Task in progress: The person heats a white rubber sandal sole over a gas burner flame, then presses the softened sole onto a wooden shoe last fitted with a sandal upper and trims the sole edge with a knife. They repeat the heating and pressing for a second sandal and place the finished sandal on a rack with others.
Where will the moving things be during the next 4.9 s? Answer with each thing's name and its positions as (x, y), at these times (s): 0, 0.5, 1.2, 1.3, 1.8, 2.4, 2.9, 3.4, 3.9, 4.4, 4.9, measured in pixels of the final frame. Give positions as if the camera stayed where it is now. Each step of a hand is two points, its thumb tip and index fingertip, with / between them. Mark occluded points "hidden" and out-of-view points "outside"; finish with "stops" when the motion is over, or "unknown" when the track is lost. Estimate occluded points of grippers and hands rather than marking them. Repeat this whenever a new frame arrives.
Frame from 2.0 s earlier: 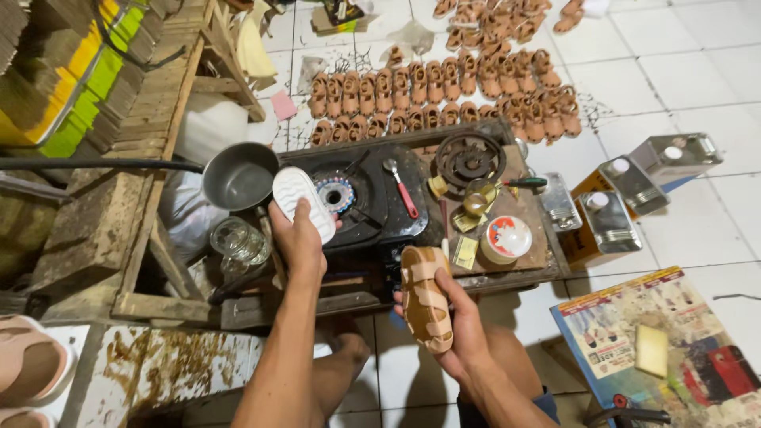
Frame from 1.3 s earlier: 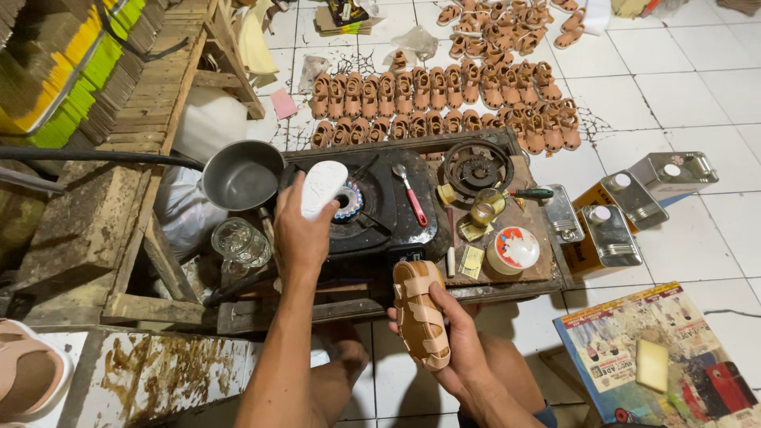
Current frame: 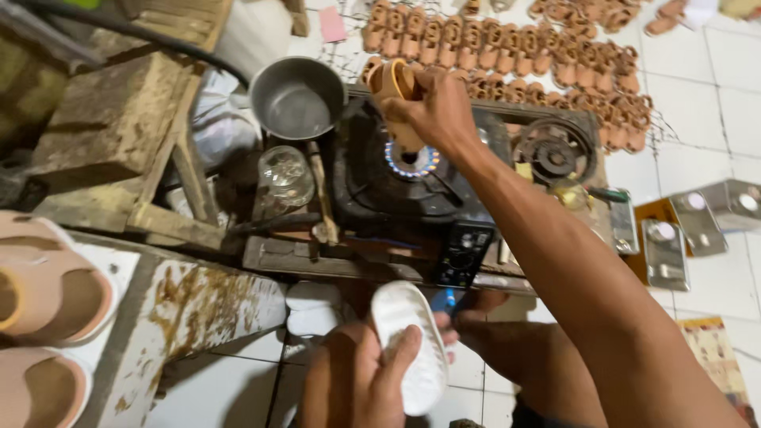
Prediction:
white rubber sole: (410, 345) (430, 331) (413, 293) (409, 284) (387, 341) (404, 372) (407, 365) (417, 423) outside outside outside
tan sandal upper on wooden last: (397, 105) (403, 119) (417, 133) (425, 149) (491, 355) (441, 419) (438, 417) outside outside outside outside
left hand: (411, 325)/(414, 294) (418, 303)/(434, 281) (391, 264)/(411, 243) (382, 256)/(405, 237) (330, 309)/(381, 274) (380, 404)/(398, 339) (383, 394)/(404, 343) outside/(415, 402) outside outside outside
right hand: (392, 103)/(401, 89) (402, 117)/(419, 111) (403, 132)/(415, 115) (420, 134)/(429, 128) (534, 337)/(473, 305) outside/(471, 380) outside/(463, 372) outside outside outside outside

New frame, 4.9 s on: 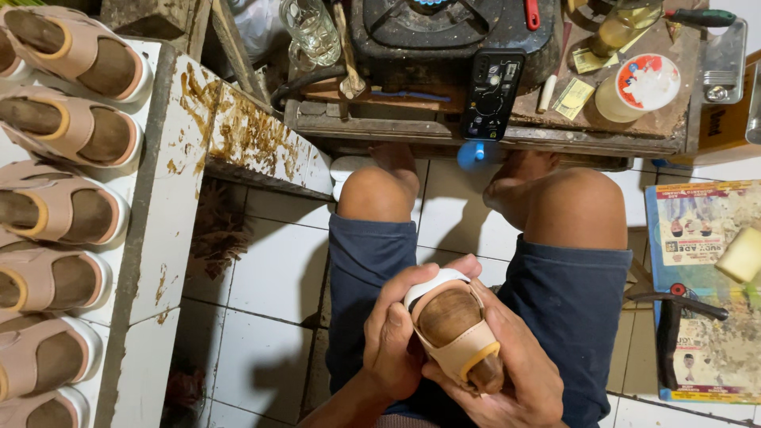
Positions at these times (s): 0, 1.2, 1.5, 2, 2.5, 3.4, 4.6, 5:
white rubber sole: (433, 281) (457, 331) (510, 342) (492, 377) (487, 366) (488, 363) (506, 229) (532, 321)
tan sandal upper on wooden last: (457, 335) (491, 374) (513, 405) outside (493, 421) (495, 415) (507, 210) (493, 298)
left hand: (393, 311)/(432, 269) (431, 303)/(461, 296) (455, 403)/(484, 331) (472, 379)/(505, 359) (450, 371)/(483, 369) (489, 414)/(486, 363) (525, 240)/(514, 193) (537, 369)/(476, 252)
right hand: (423, 367)/(491, 301) (492, 392)/(503, 342) (539, 419)/(513, 358) outside/(534, 381) (500, 425)/(519, 373) (508, 422)/(510, 345) (535, 253)/(559, 227) (505, 349)/(495, 298)

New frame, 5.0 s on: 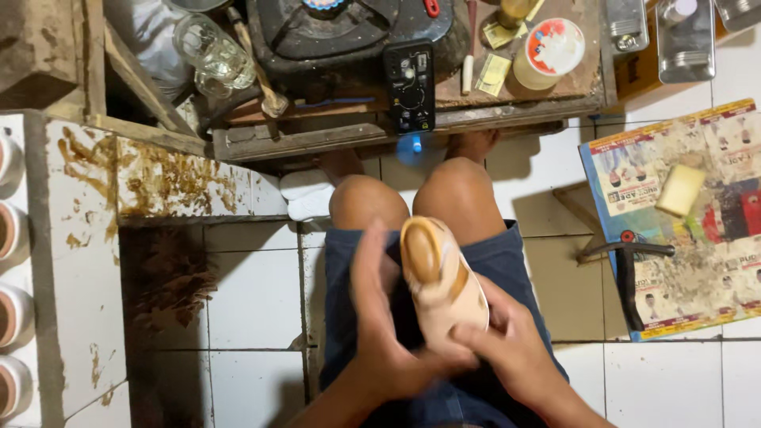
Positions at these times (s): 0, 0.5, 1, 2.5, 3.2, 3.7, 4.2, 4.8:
white rubber sole: (482, 297) (447, 293) (453, 306) (471, 320) (468, 308) (461, 285) (470, 289) (470, 319)
tan sandal upper on wooden last: (442, 283) (428, 335) (430, 337) (441, 324) (433, 316) (429, 302) (455, 335) (459, 341)
dark metal cobbler's hammer: hidden hidden hidden (567, 290) (584, 346) (588, 378) (615, 338) (573, 282)
left hand: (474, 350)/(397, 249) (430, 353)/(425, 271) (448, 361)/(429, 283) (434, 319)/(450, 272) (411, 302)/(434, 255) (390, 271)/(410, 240) (459, 303)/(430, 261) (483, 377)/(466, 327)
right hand: (459, 331)/(446, 282) (474, 325)/(463, 279) (477, 330)/(467, 294) (512, 312)/(488, 297) (528, 364)/(502, 342) (535, 370)/(513, 338) (596, 337)/(547, 304) (542, 325)/(508, 315)

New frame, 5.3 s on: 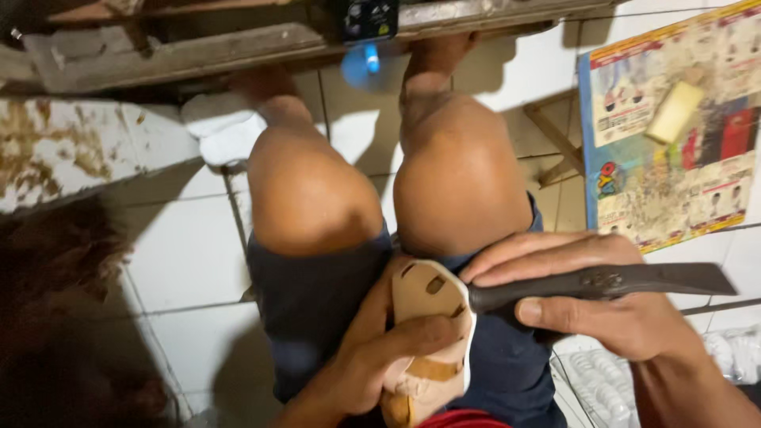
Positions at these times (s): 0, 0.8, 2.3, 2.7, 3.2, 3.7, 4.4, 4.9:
white rubber sole: (468, 321) (462, 296) (464, 285) (467, 286) (468, 295) (468, 272) (460, 279) (462, 288)
tan sandal upper on wooden last: (428, 339) (423, 321) (422, 313) (426, 319) (428, 322) (434, 315) (455, 312) (465, 319)
dark metal cobbler's hammer: (597, 283) (594, 343) (590, 348) (601, 320) (606, 292) (631, 276) (648, 265) (650, 264)
left hand: (442, 325)/(445, 285) (409, 277)/(435, 264) (423, 285)/(441, 265) (424, 286)/(436, 263) (434, 299)/(439, 262) (462, 324)/(444, 281) (488, 342)/(456, 288) (487, 345)/(460, 289)
right hand: (525, 313)/(490, 283) (529, 359)/(494, 335) (512, 351)/(486, 322) (521, 330)/(491, 302) (536, 314)/(497, 281) (536, 306)/(503, 292) (566, 312)/(516, 283) (544, 341)/(532, 312)

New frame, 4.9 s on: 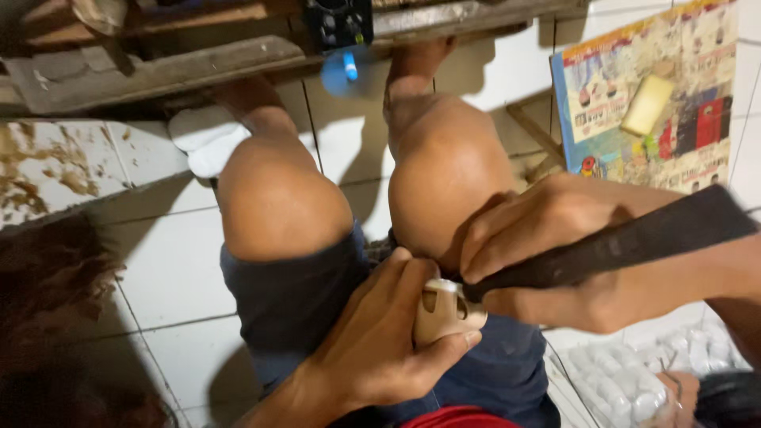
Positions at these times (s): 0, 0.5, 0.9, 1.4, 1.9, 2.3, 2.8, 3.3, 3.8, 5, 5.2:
white rubber sole: (444, 285) (438, 269) (422, 326) (391, 186) (401, 190) (393, 207) (403, 214) (429, 216) (423, 274) (434, 270) (433, 258)
tan sandal upper on wooden last: (447, 315) (436, 304) (358, 319) (345, 229) (349, 228) (350, 246) (362, 256) (381, 260) (386, 301) (394, 302) (398, 299)
dark metal cobbler's hammer: (611, 250) (616, 288) (586, 261) (552, 333) (530, 332) (562, 316) (568, 282) (580, 268) (574, 301) (578, 287) (573, 295)
left hand: (469, 339)/(441, 286) (464, 326)/(437, 283) (349, 374)/(265, 197) (365, 207)/(336, 167) (358, 208)/(342, 171) (388, 241)/(268, 193) (411, 268)/(294, 206) (433, 283)/(334, 201) (350, 305)/(359, 205) (389, 306)/(403, 219) (407, 307)/(408, 225)
right hand: (518, 330)/(506, 303) (506, 292)/(479, 263) (562, 266)/(503, 251) (492, 296)/(473, 247) (492, 314)/(469, 264) (492, 311)/(468, 275) (519, 289)/(476, 267) (515, 301)/(478, 270) (514, 323)/(477, 294) (510, 320)/(470, 289) (499, 307)/(473, 281)

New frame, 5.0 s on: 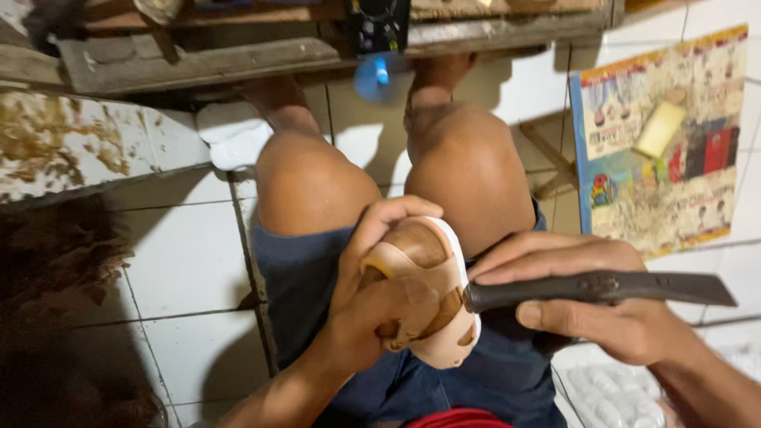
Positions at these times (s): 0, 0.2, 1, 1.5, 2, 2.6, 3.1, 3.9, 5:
white rubber sole: (459, 264) (458, 253) (447, 250) (487, 237) (504, 232) (493, 318) (540, 275) (522, 265) (449, 260)
tan sandal upper on wooden last: (419, 292) (422, 290) (453, 306) (500, 290) (506, 285) (494, 365) (503, 311) (521, 212) (410, 286)
dark metal cobbler's hammer: (598, 287) (591, 299) (628, 203) (591, 188) (620, 205) stops
left hand: (414, 294)/(430, 215) (431, 298)/(434, 221) (480, 393)/(459, 234) (567, 382)/(495, 211) (565, 367)/(523, 215) (538, 427)/(520, 327) (529, 247)/(526, 187) (525, 275)/(531, 218) (395, 323)/(380, 221)
right hand: (529, 317)/(491, 286) (516, 308)/(491, 282) (575, 196)/(544, 188) (585, 172)/(609, 146) (503, 331)/(563, 261) (497, 425)/(486, 284) (498, 330)/(538, 342) (527, 265)/(536, 182) (502, 310)/(448, 241)

